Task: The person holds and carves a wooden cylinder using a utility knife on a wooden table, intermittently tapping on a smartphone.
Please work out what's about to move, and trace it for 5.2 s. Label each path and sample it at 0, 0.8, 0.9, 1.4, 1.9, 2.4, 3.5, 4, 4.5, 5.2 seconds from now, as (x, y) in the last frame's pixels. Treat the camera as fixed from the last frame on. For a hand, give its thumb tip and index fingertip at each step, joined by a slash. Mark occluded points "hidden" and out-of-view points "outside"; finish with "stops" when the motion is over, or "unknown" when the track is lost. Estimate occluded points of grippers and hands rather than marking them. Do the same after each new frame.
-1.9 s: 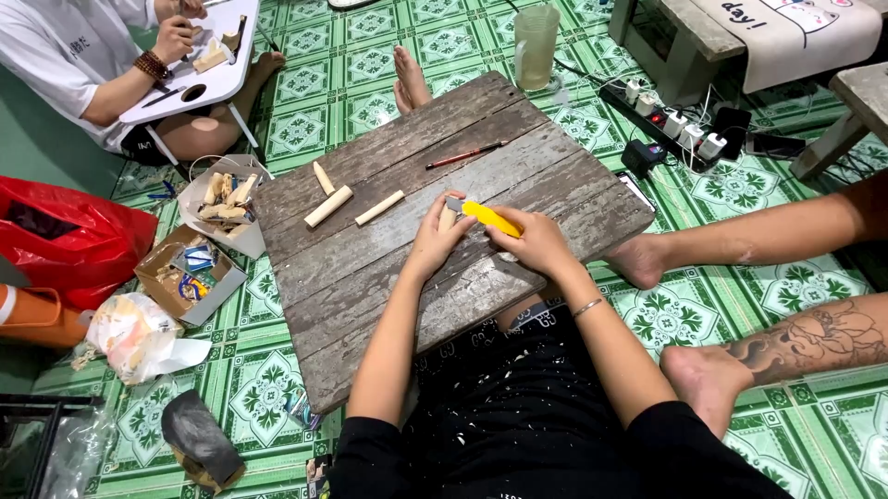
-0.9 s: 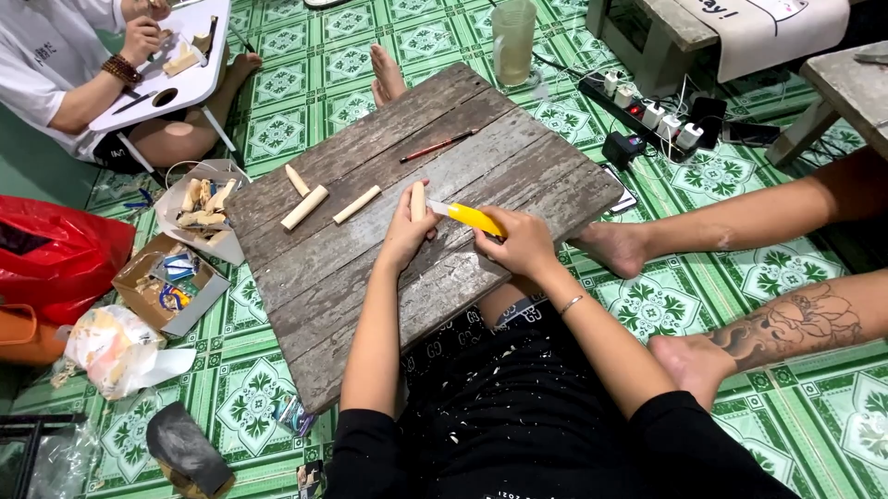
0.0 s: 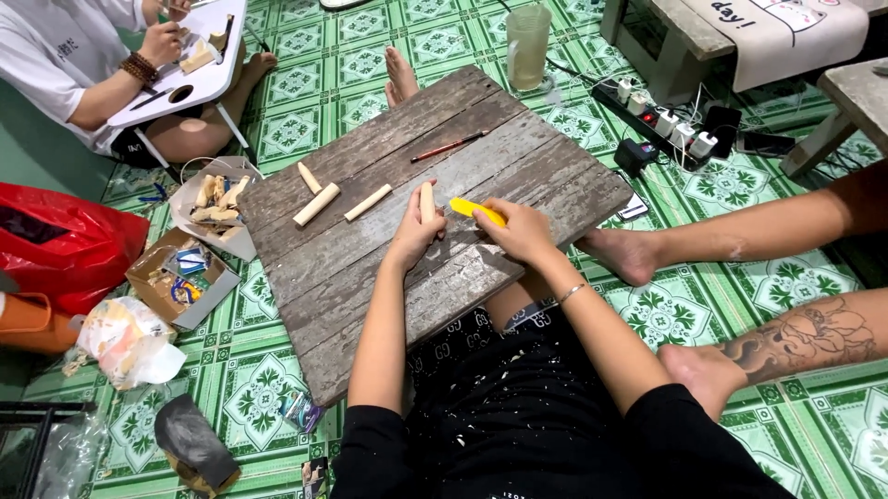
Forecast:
left hand: (448, 222)/(435, 180) (459, 213)/(440, 180) (463, 218)/(435, 179) (464, 221)/(446, 181) (467, 211)/(444, 181) (468, 221)/(449, 181) (472, 208)/(457, 187) (471, 225)/(451, 184) (473, 224)/(453, 185) (470, 217)/(453, 184)
right hand: (473, 215)/(477, 214) (471, 192)/(484, 211) (472, 188)/(484, 208) (476, 197)/(487, 218) (486, 186)/(492, 208) (477, 198)/(488, 218) stops

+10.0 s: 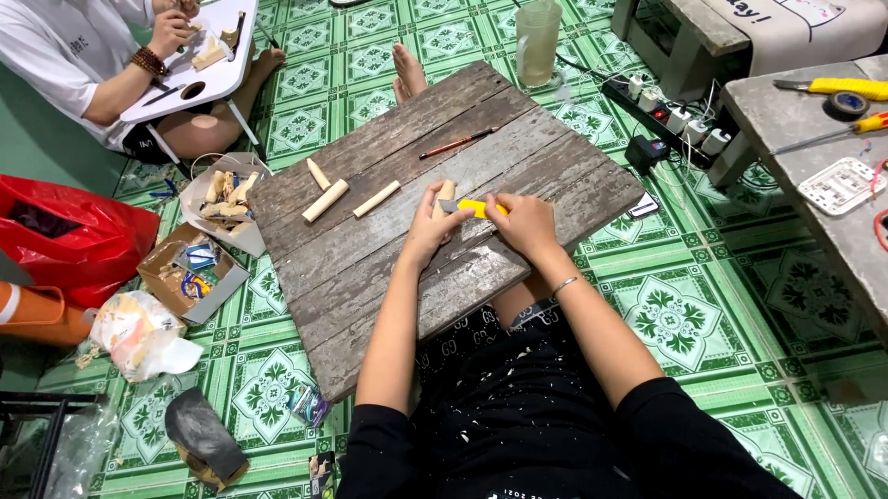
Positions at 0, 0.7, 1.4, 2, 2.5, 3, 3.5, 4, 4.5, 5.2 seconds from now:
wooden cylinder with whittled tip: (444, 200) (444, 201) (435, 199) (435, 199) (442, 199) (440, 200) (441, 201) (439, 207) (442, 200) (433, 160)
yellow utility knife: (480, 209) (483, 205) (475, 208) (477, 208) (483, 196) (476, 209) (478, 209) (479, 204) (488, 218) (469, 169)
left hand: (476, 211)/(454, 182) (484, 215)/(463, 184) (474, 209)/(452, 176) (470, 207)/(451, 173) (472, 201)/(452, 177) (469, 205)/(452, 179) (472, 208)/(458, 196) (470, 203)/(457, 198) (468, 206)/(461, 199) (463, 161)/(447, 161)
right hand: (484, 200)/(499, 217) (487, 196)/(502, 216) (470, 218)/(472, 200) (472, 218)/(472, 199) (477, 207)/(479, 188) (472, 220)/(472, 201) (473, 218)/(474, 201) (474, 215)/(475, 196) (522, 275)/(541, 226) (609, 253)/(618, 252)

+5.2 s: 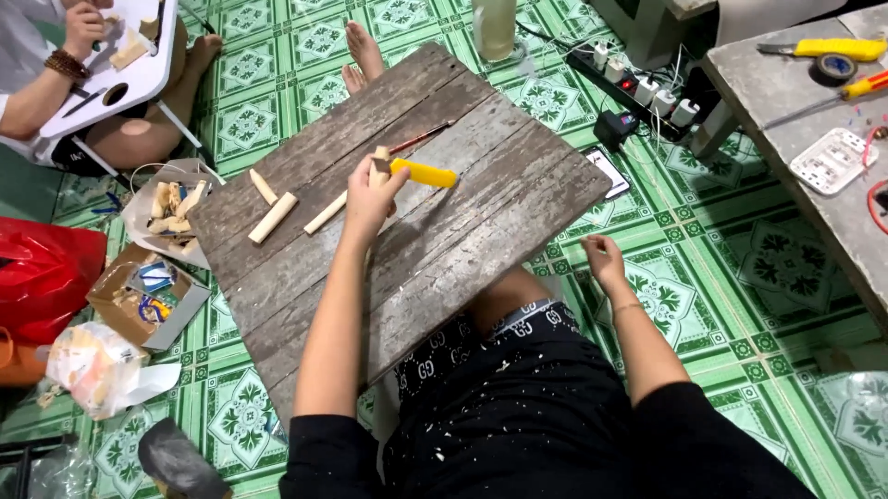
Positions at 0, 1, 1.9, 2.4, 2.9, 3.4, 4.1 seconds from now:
wooden cylinder with whittled tip: (379, 168) (312, 225) (415, 242) (400, 236) (406, 238) stops
yellow utility knife: (419, 173) (332, 204) (391, 223) (387, 214) stops
smartphone with lit screen: (608, 173) (594, 154) (605, 246) (605, 297) stops
left hand: (411, 167)/(395, 167) (334, 208)/(319, 209) (410, 260)/(414, 232) (409, 235)/(405, 226) stops
right hand: (576, 238)/(585, 235) (577, 200)/(614, 166) (601, 273)/(629, 264) (585, 324)/(635, 305) (608, 313)/(637, 299) (635, 310)/(639, 284) (621, 305)/(636, 281)

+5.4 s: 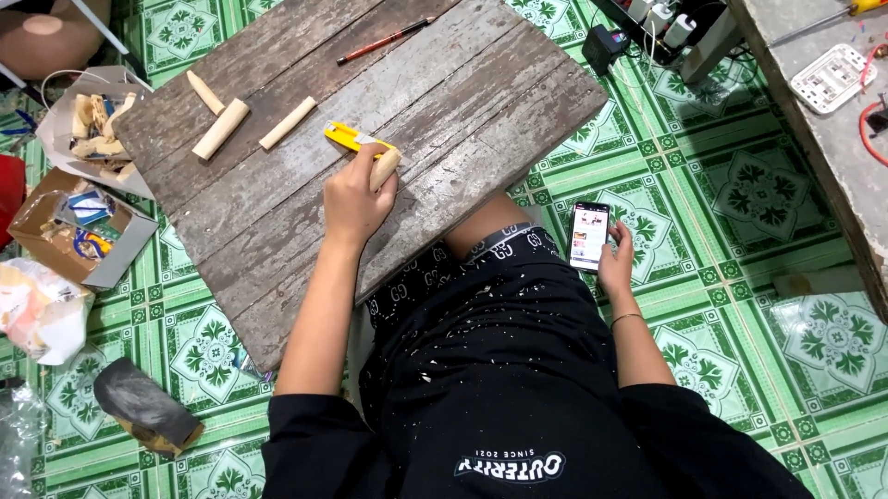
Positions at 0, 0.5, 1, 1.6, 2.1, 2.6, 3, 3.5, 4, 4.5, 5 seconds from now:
right hand: (605, 248)/(618, 220) (606, 249)/(617, 222) (598, 254)/(614, 222) (585, 252)/(615, 225) (588, 254)/(614, 226) (588, 256)/(613, 226) (604, 247)/(614, 226) (604, 256)/(614, 225) stops

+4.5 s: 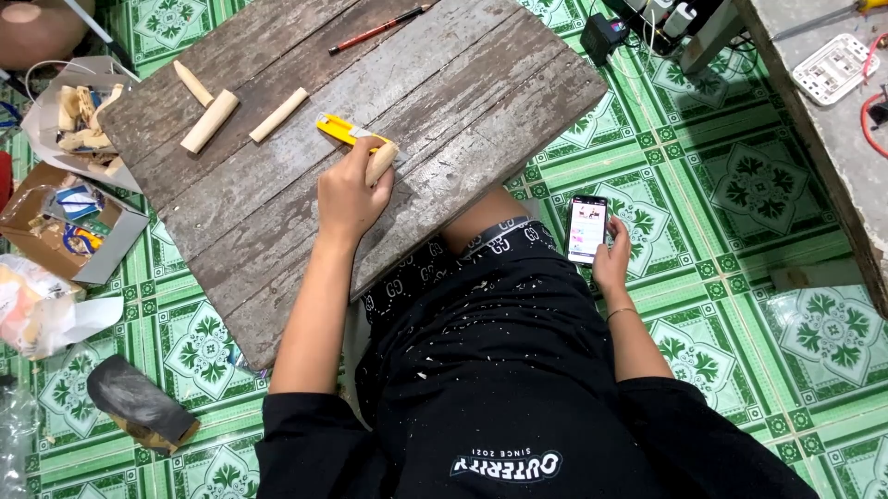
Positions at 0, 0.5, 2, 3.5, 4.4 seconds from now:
right hand: (603, 249)/(613, 216) (603, 248)/(613, 215) (602, 244)/(614, 224) (583, 256)/(617, 234) (594, 256)/(615, 233)

